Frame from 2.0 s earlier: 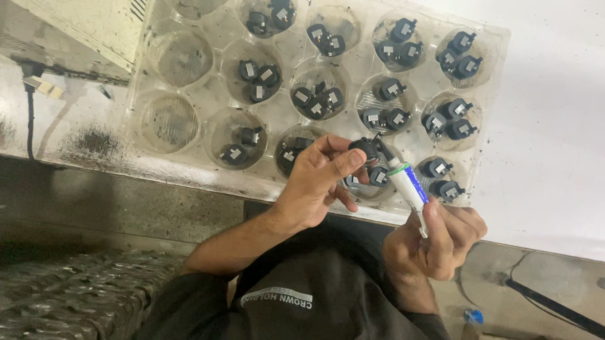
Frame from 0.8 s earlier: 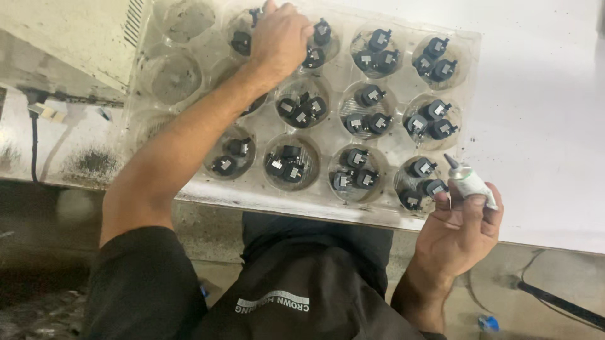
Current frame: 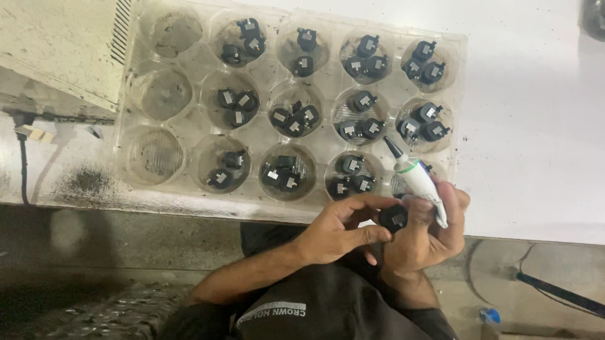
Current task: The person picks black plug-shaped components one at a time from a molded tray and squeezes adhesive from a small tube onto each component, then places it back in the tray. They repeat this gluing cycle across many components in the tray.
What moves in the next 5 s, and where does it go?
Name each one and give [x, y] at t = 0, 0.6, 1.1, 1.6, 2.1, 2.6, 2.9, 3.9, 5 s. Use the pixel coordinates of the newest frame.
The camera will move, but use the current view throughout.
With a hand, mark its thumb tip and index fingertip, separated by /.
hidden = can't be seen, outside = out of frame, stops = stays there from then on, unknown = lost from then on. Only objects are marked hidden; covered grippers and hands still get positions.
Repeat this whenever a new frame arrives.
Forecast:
white and blue adhesive tube: [418, 179] [386, 198] [386, 201] [393, 202] [383, 196] [471, 183] [477, 190] [409, 181] [389, 196]
black plug-shaped component: [393, 218] [339, 150] [339, 154] [346, 171] [335, 162] hidden hidden [285, 52] [285, 52]
black plug-shaped component: [302, 66] [302, 66] [302, 66] [302, 66] [302, 66] [302, 66] [312, 69] [361, 175] [336, 159]
left hand: [382, 236]/[395, 206] [334, 168]/[342, 133] [331, 170]/[339, 139] [336, 176]/[337, 173] [325, 161]/[329, 158] unknown
right hand: [422, 201]/[436, 182] [397, 213]/[405, 212] [401, 218]/[404, 216] [406, 218]/[409, 217] [397, 213]/[402, 209] [484, 198]/[488, 180] [491, 205]/[487, 182] [424, 197]/[435, 182] [408, 212]/[412, 210]

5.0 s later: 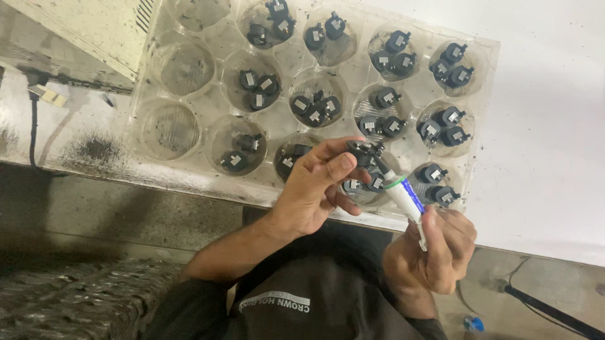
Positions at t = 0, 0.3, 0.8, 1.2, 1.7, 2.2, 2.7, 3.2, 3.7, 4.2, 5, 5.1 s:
white and blue adhesive tube: [405, 197] [411, 196] [405, 195] [423, 190] [488, 190] [421, 194] [397, 208] [393, 203] [401, 202] [395, 200] [461, 177] [457, 180]
black plug-shaped component: [362, 153] [363, 160] [363, 159] [337, 100] [333, 56] stops
black plug-shaped component: [330, 107] [330, 107] [330, 107] [331, 106] [332, 105] [392, 225] [350, 151] [350, 149] [356, 165] [353, 166] [331, 91] [331, 91]
left hand: [347, 162]/[360, 143] [349, 163]/[355, 161] [348, 162]/[355, 162] [341, 114]/[337, 95] [333, 112]/[325, 100] [395, 228]/[387, 209] [334, 168]/[343, 134] [336, 167]/[347, 133] [342, 169]/[352, 165] [338, 169]/[346, 168] [302, 112]/[303, 97] [297, 112]/[297, 98]
right hand: [422, 215]/[429, 213] [425, 216]/[434, 213] [421, 211]/[427, 210] [437, 202]/[445, 194] [495, 206]/[502, 191] [427, 214]/[452, 202] [401, 218]/[418, 216] [404, 222]/[412, 211] [412, 216]/[421, 214] [406, 216]/[412, 212] [480, 195]/[472, 170] [477, 195]/[469, 169]

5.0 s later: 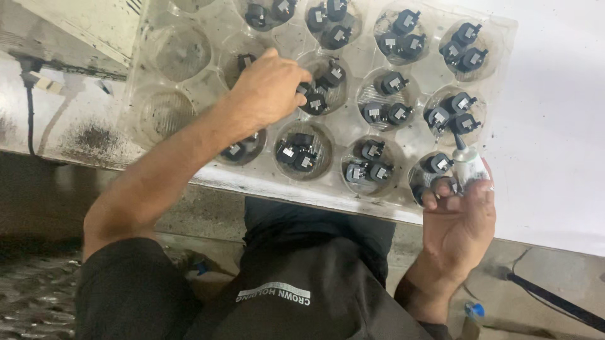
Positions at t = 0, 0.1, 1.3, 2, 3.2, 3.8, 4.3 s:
white and blue adhesive tube: [469, 166] [465, 169] [402, 188] [406, 182] [402, 187] [415, 177] [473, 170]
black plug-shaped component: [304, 89] [305, 87] [351, 138] [346, 150] [353, 152] [302, 85] hidden
left hand: [304, 97]/[305, 81] [299, 97]/[299, 83] [344, 155]/[353, 121] [346, 151]/[353, 132] [340, 158]/[353, 148] [311, 97]/[306, 81] [325, 103]/[323, 95]
right hand: [488, 185]/[481, 158] [486, 184]/[478, 158] [416, 208]/[427, 200] [422, 198]/[432, 194] [416, 207]/[424, 200] [428, 192]/[438, 187] [473, 184]/[490, 165]

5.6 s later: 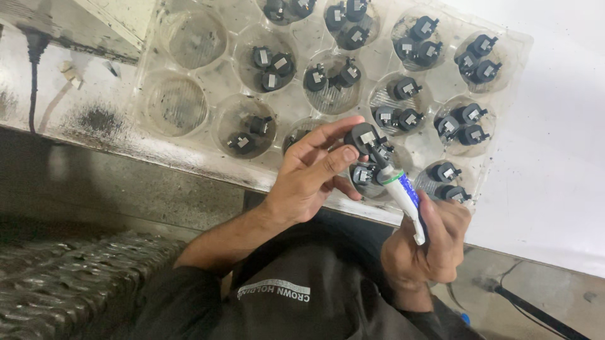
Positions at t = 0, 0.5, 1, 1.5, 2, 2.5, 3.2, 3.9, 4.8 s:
white and blue adhesive tube: [401, 192] [403, 197] [411, 197] [400, 184] [475, 179] [409, 175] [403, 185] [401, 190] [396, 187]
black plug-shaped component: [362, 138] [366, 140] [370, 157] [353, 143] [335, 99] stops
black plug-shaped component: [313, 138] [313, 138] [313, 138] [312, 139] [310, 140] [391, 209] [362, 134] [362, 143] [353, 148]
left hand: [348, 155]/[359, 121] [350, 156]/[363, 128] [354, 159]/[359, 154] [343, 148]/[343, 134] [319, 144]/[322, 134] [377, 202]/[389, 185] [348, 151]/[358, 116] [346, 155]/[360, 133] [338, 147]/[346, 148]
right hand: [413, 208]/[427, 199] [417, 217]/[428, 207] [423, 213]/[435, 207] [413, 200]/[425, 193] [496, 190]/[490, 171] [428, 195]/[443, 182] [419, 202]/[431, 199] [416, 212]/[427, 205] [411, 205]/[418, 199]

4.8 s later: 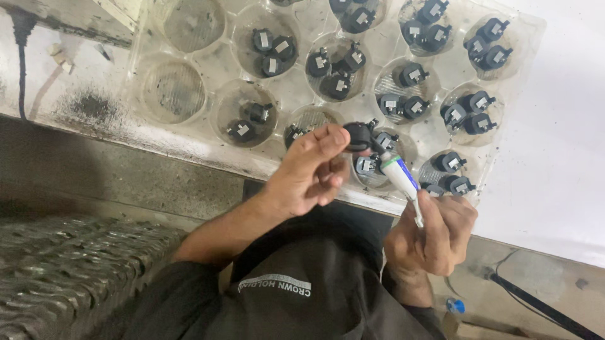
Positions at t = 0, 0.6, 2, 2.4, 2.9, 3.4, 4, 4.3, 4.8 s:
white and blue adhesive tube: [400, 177] [476, 172] [397, 192] [411, 199] [401, 187] [402, 181] [462, 174] [457, 174] [449, 184]
black plug-shaped component: [356, 136] [326, 126] stops
black plug-shaped component: [295, 136] [300, 140] [361, 133] [367, 152] [361, 150] [314, 148] [300, 121] stops
left hand: [341, 135]/[349, 136] [302, 149]/[299, 131] [348, 153]/[359, 113] [352, 155]/[360, 139] [348, 154]/[348, 152] [316, 166]/[313, 141] [308, 138]/[307, 131] [315, 150]/[327, 139] [312, 160]/[309, 150]
right hand: [415, 195]/[422, 189] [483, 187]/[490, 170] [407, 210]/[410, 216] [415, 214]/[423, 224] [412, 206]/[413, 212] [413, 199]/[422, 194] [478, 188]/[485, 171] [473, 189]/[484, 170] [465, 197]/[473, 183]

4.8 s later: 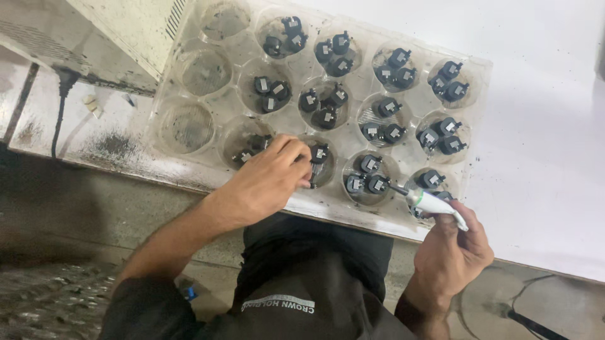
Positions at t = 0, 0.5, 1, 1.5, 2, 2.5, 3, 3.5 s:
white and blue adhesive tube: [433, 204] [403, 199] [393, 203] [388, 201] [395, 208] [396, 205] [391, 210] [450, 197]
black plug-shaped component: [307, 174] [393, 231] [340, 154] [345, 158] [350, 172] [351, 178] [345, 178] [311, 176]
left hand: [307, 188]/[304, 179] [377, 240]/[389, 219] [328, 171]/[336, 143] [334, 175]/[343, 145] [337, 179]/[347, 163] [340, 180]/[346, 179] [331, 175]/[337, 178] [313, 191]/[314, 177]
right hand: [448, 215]/[453, 202] [411, 212]/[419, 200] [406, 221]/[419, 213] [407, 216]/[410, 213] [413, 228]/[416, 222] [416, 225]/[416, 221] [408, 225]/[411, 221] [461, 212]/[468, 201]

